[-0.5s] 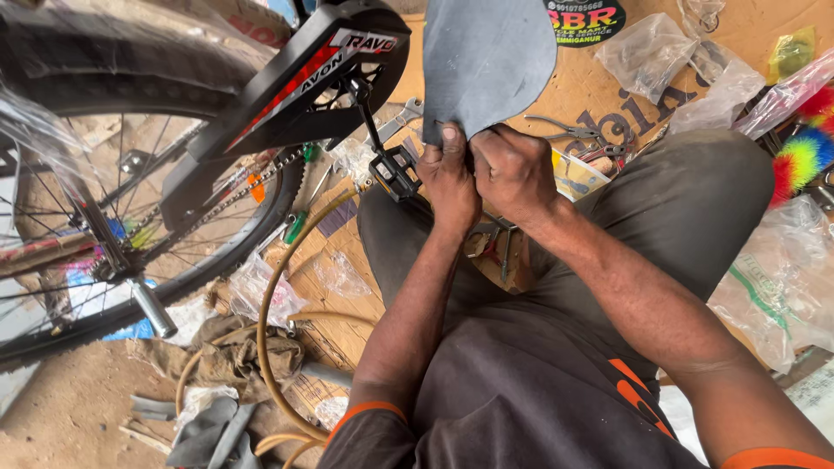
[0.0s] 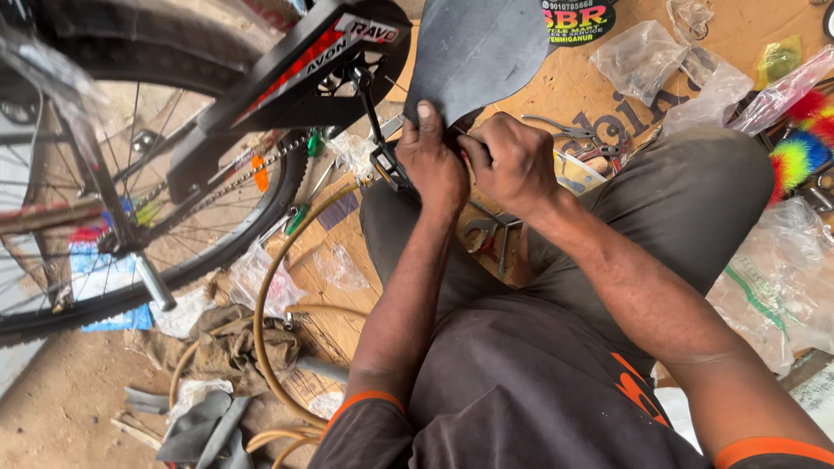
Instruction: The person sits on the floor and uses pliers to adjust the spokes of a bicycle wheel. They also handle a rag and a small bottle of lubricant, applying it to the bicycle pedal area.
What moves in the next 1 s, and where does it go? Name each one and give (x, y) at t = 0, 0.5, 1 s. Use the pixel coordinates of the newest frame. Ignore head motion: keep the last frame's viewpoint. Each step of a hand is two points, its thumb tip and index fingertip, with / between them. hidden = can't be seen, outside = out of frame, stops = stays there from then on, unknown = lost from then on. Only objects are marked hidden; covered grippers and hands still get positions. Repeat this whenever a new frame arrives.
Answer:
grey-black rubber mud flap: (474, 55) (502, 57) (495, 187)
thin pointed metal tool: (456, 130) (473, 128) hidden
left hand: (426, 104)/(447, 109) (450, 107)/(466, 103) (483, 189)/(459, 145)
right hand: (466, 137)/(481, 140) (481, 133)/(495, 143) (503, 175)/(516, 172)

